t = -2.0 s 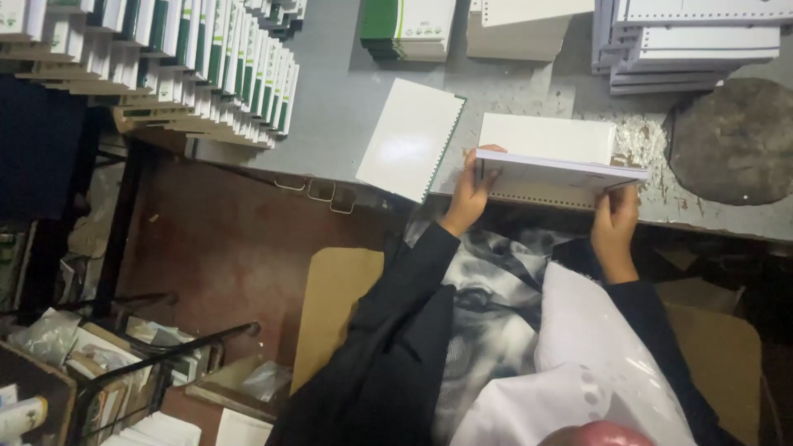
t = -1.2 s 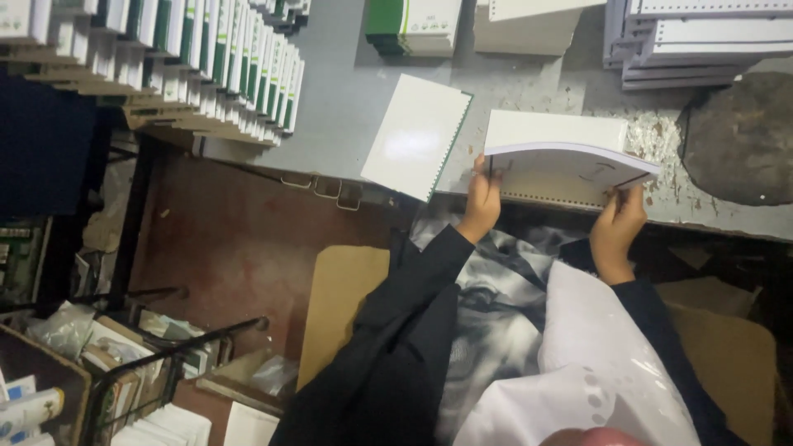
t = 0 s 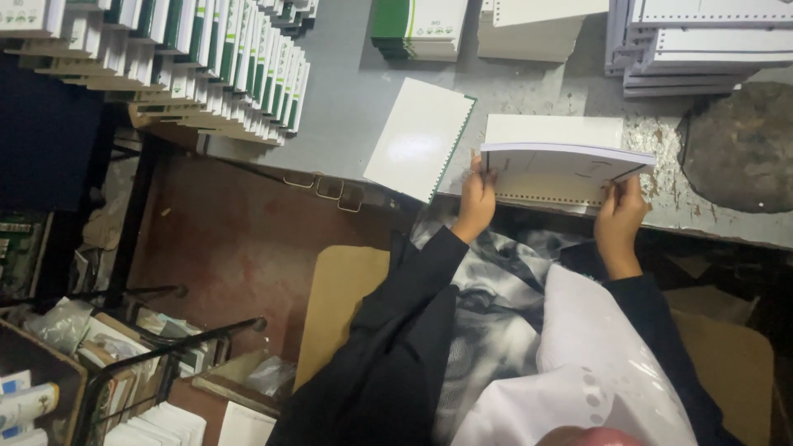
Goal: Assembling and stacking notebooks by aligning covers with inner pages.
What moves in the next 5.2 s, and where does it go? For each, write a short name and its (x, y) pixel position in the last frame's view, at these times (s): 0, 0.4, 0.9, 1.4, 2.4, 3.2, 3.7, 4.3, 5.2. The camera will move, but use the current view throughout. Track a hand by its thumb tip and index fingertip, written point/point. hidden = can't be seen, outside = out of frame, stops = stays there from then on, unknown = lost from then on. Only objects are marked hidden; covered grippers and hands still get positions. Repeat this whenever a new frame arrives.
block of punched white inner pages: (561, 173) (561, 174) (564, 172) (564, 173) (565, 172) (567, 174) (573, 141) (558, 156) (556, 158)
right hand: (616, 190)/(615, 172) (618, 189)/(619, 166) (616, 185)/(613, 178) (615, 186)/(612, 183) (614, 185)/(612, 181) (614, 187)/(613, 176) (627, 176)/(637, 173) (611, 179)/(607, 173) (622, 178)/(627, 193)

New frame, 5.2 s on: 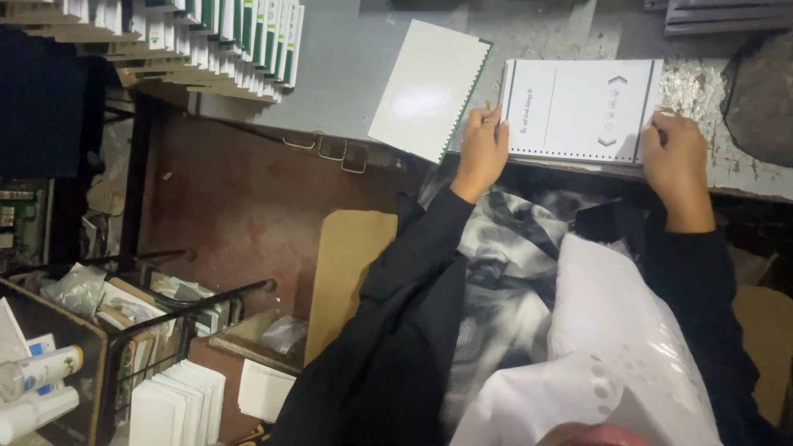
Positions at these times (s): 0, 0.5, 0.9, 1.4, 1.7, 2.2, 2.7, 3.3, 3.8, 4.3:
left hand: (504, 123)/(498, 107) (505, 126)/(499, 107) (504, 124)/(498, 106) (503, 123)/(497, 105) (504, 124)/(496, 105) (505, 124)/(500, 109) (503, 120)/(500, 105) (504, 121)/(499, 108) (525, 159)/(487, 91) (526, 164)/(496, 93)
right hand: (654, 132)/(658, 149) (648, 128)/(647, 139) (646, 127)/(645, 129) (642, 124)/(649, 114) (643, 126)/(650, 113) (648, 119)/(652, 113) (677, 116)/(652, 120) (678, 124)/(654, 120) (656, 139)/(667, 109) (654, 143)/(661, 115)

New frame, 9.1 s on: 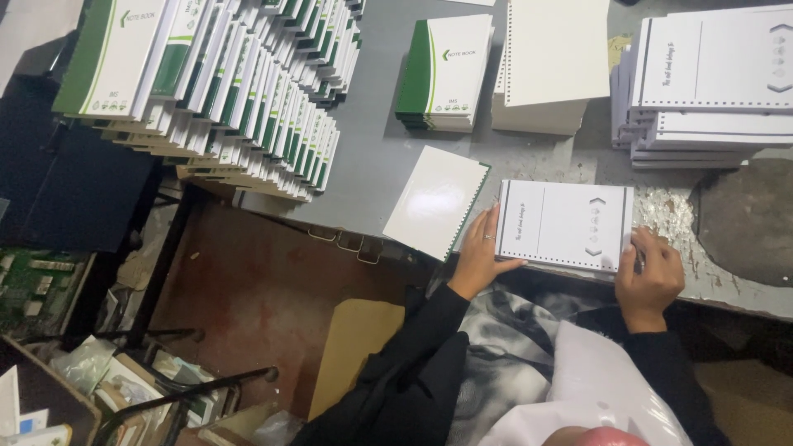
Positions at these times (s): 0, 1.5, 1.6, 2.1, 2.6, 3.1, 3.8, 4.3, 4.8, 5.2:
block of punched white inner pages: (565, 225) (564, 225) (563, 226) (535, 230) stops
green and white notebook front cover: (436, 203) (436, 203) (436, 203) (435, 199) (435, 195) (482, 194) (537, 265) (526, 257) (529, 248) (531, 248)
left hand: (523, 265)/(495, 207) (522, 263)/(495, 207) (523, 263)/(495, 207) (476, 238)/(446, 199) (413, 255)/(429, 216) (422, 233)/(445, 219) (455, 254)/(459, 238) (457, 257)/(460, 245) (464, 257)/(458, 236) (468, 259)/(461, 236)
right hand: (635, 245)/(636, 232) (636, 245)/(634, 233) (636, 246)/(635, 232) (632, 246)/(630, 238) (633, 246)/(631, 234) (522, 283)/(535, 247) (614, 255)/(610, 266) (588, 265)/(599, 242) stops

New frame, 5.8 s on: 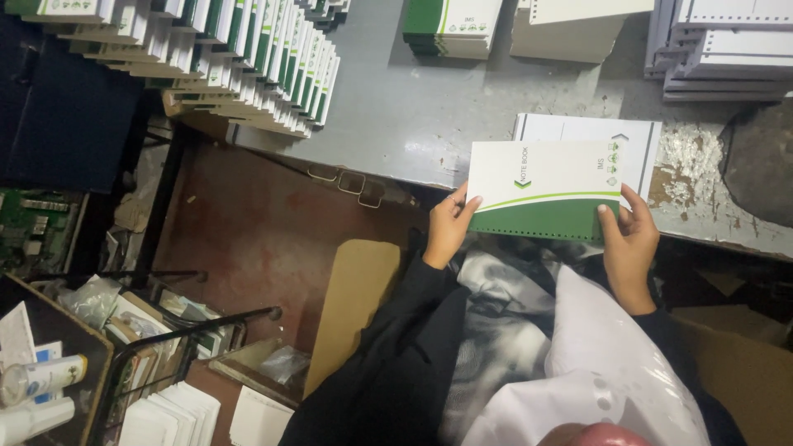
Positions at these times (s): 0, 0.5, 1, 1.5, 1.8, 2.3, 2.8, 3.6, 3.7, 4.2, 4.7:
green and white notebook front cover: (545, 190) (544, 189) (545, 188) (584, 167) (589, 161) (589, 162) (590, 162) (583, 166) (582, 167) (572, 202) (574, 206)
left hand: (478, 200)/(469, 178) (478, 200)/(467, 178) (477, 197)/(467, 180) (509, 177)/(501, 157) (518, 168)/(509, 148) (519, 169)/(510, 149) (520, 169)/(511, 150) (507, 181)/(500, 165) (506, 185)/(504, 169) (492, 215)/(484, 194) (515, 216)/(517, 210)
right hand: (604, 210)/(619, 185) (602, 209)/(618, 186) (600, 209)/(616, 186) (643, 190)/(668, 165) (641, 180)/(660, 158) (637, 179)/(658, 160) (637, 179)/(657, 161) (651, 194)/(703, 175) (649, 195)/(703, 178) (622, 242)/(687, 217) (634, 242)/(652, 238)

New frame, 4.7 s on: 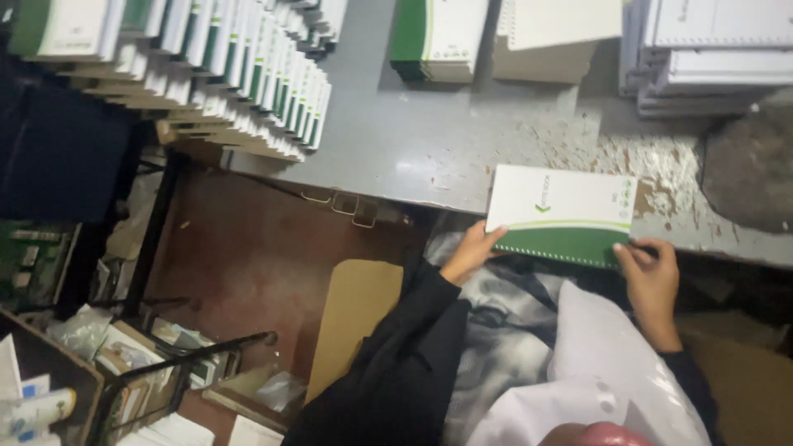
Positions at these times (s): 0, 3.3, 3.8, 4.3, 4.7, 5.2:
left hand: (505, 227)/(506, 221) (161, 249)/(172, 226) (164, 248)/(175, 224) (166, 248)/(184, 226) (221, 218)/(235, 202) (429, 209)/(425, 177)

